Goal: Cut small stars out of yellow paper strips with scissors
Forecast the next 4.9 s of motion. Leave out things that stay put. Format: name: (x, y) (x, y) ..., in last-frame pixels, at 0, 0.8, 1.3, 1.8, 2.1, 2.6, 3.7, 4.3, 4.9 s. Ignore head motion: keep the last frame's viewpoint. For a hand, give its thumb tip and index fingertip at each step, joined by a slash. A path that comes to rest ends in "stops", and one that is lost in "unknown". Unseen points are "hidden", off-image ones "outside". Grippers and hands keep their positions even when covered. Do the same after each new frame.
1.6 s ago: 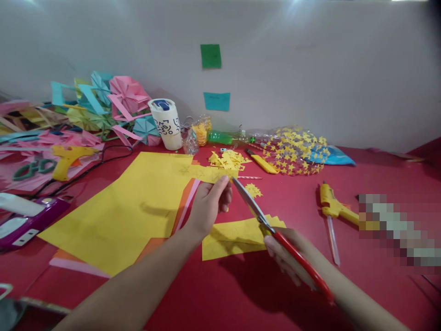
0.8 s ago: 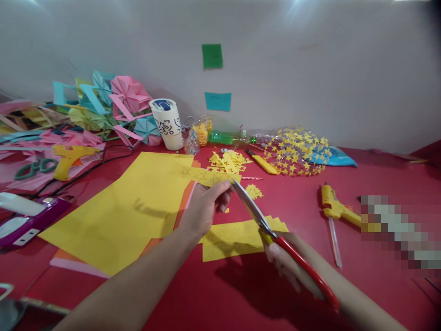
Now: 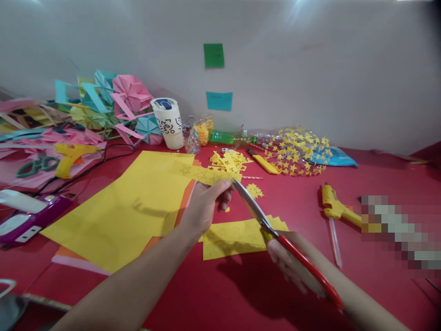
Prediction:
yellow paper strip with star cutouts: (205, 174) (200, 220) (209, 230) (209, 229) (208, 227) (203, 183) (219, 147) (225, 159) (226, 160)
left hand: (229, 180)/(234, 191) (238, 184)/(239, 205) (243, 191)/(246, 211) (242, 191)/(246, 211) (242, 190)/(245, 211) (231, 184)/(236, 196) (228, 177)/(229, 182) stops
right hand: (257, 242)/(277, 260) (265, 238)/(267, 261) (264, 239)/(261, 263) (263, 235)/(267, 264) (262, 234)/(270, 263) (260, 231)/(273, 256) (260, 241)/(274, 259) (259, 239)/(276, 255) (258, 238)/(276, 257)

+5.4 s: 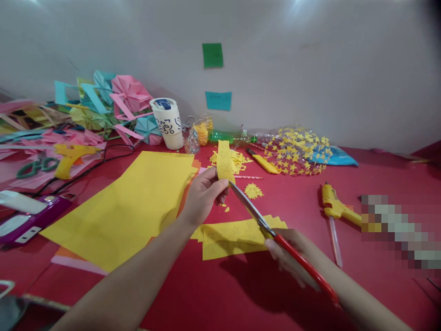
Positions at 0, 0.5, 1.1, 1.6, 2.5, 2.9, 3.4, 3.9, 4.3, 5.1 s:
yellow paper strip with star cutouts: (225, 159) (206, 168) (204, 171) (203, 170) (236, 145) (245, 161) (249, 169) stops
left hand: (227, 180)/(228, 185) (233, 186)/(236, 191) (235, 189)/(237, 199) (233, 187)/(237, 200) (226, 177)/(228, 183) (227, 177)/(226, 182) (231, 182)/(228, 189) stops

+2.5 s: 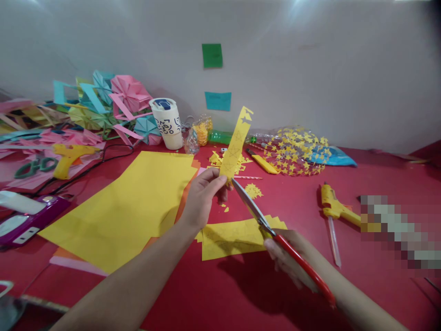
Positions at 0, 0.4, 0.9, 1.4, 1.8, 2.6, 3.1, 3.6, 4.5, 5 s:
yellow paper strip with star cutouts: (236, 145) (244, 161) (248, 169) (249, 170) (249, 169) (248, 170) (248, 169) (239, 169) (233, 168) (233, 167)
left hand: (226, 177)/(227, 184) (227, 177)/(226, 183) (230, 182)/(227, 189) (229, 182)/(227, 190) (229, 181)/(226, 189) (230, 182)/(226, 190) (229, 183)/(225, 190) (226, 182)/(225, 192) (230, 188)/(231, 200) (231, 188)/(231, 200)
right hand: (256, 240)/(279, 255) (257, 239)/(276, 254) (263, 240)/(279, 257) (261, 240)/(277, 257) (260, 238)/(276, 257) (258, 240)/(277, 256) (257, 239)/(277, 256) (259, 240)/(276, 257) (264, 244)/(274, 264) (259, 240)/(272, 263)

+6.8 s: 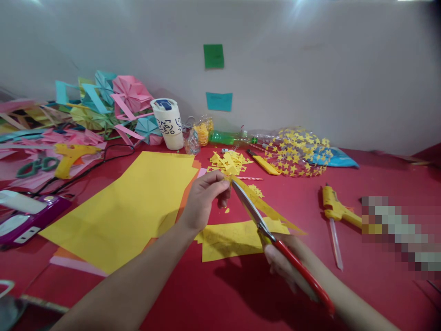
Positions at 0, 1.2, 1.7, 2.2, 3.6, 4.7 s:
red-handled scissors: (271, 237) (271, 237) (272, 238) hidden (272, 238) (297, 208)
yellow paper strip with star cutouts: (265, 208) (268, 220) (269, 222) (269, 222) (254, 179) (262, 225)
small yellow paper star: hidden hidden hidden hidden (231, 181) (244, 209)
left hand: (227, 182)/(228, 191) (229, 186)/(226, 195) (228, 186)/(223, 197) (228, 186)/(224, 195) (234, 188)/(236, 205) (239, 208)/(230, 216)

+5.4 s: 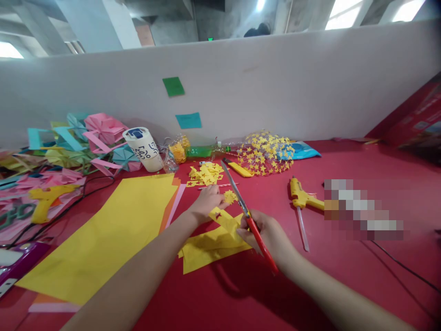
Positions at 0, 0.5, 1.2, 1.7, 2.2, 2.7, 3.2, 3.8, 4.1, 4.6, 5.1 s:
red-handled scissors: (247, 215) (258, 210) (248, 219) (244, 222) (242, 232) (242, 232) (242, 233) (243, 234) (243, 233) (242, 233) (238, 235)
yellow paper strip with star cutouts: (229, 222) (233, 214) (200, 212) (195, 207) (199, 208) (201, 210) (201, 213) (200, 214) (200, 214) (199, 215) (212, 218)
left hand: (229, 203)/(220, 208) (232, 222)/(235, 218) (206, 199)/(207, 201) (199, 196)/(200, 201) (203, 199)/(203, 204) (204, 200)/(205, 204) (204, 201)/(205, 205) (203, 201)/(204, 206) (204, 201)/(204, 206) (201, 200)/(204, 207) (204, 203)/(204, 219)
right hand: (242, 232)/(247, 232) (242, 225)/(247, 225) (233, 232)/(245, 237) (234, 238)/(250, 241) (230, 247)/(250, 250) (228, 246)/(248, 251) (227, 244)/(248, 252) (227, 245)/(249, 251) (227, 246)/(250, 252) (226, 246)/(250, 250) (225, 239)/(245, 258)

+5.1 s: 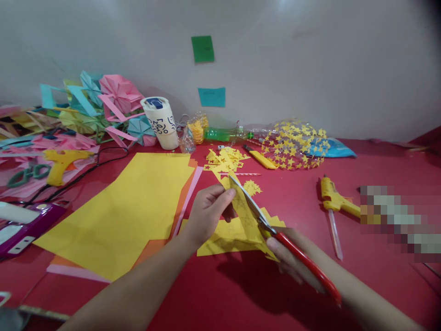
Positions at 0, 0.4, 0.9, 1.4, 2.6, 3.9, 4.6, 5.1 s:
yellow paper strip with star cutouts: (243, 208) (245, 211) (245, 209) (223, 192) (209, 176) (209, 177) (210, 178) (213, 184)
left hand: (235, 190)/(233, 208) (234, 191)/(234, 210) (233, 190)/(233, 208) (224, 181)/(228, 188) (223, 181)/(230, 194) (223, 182)/(225, 199) (220, 182)/(224, 194) (225, 184)/(228, 198)
right hand: (263, 235)/(279, 259) (262, 233)/(279, 257) (260, 237)/(278, 257) (259, 237)/(282, 252) (260, 233)/(276, 254) (256, 242)/(274, 258) (257, 239)/(276, 255) (262, 238)/(274, 259)

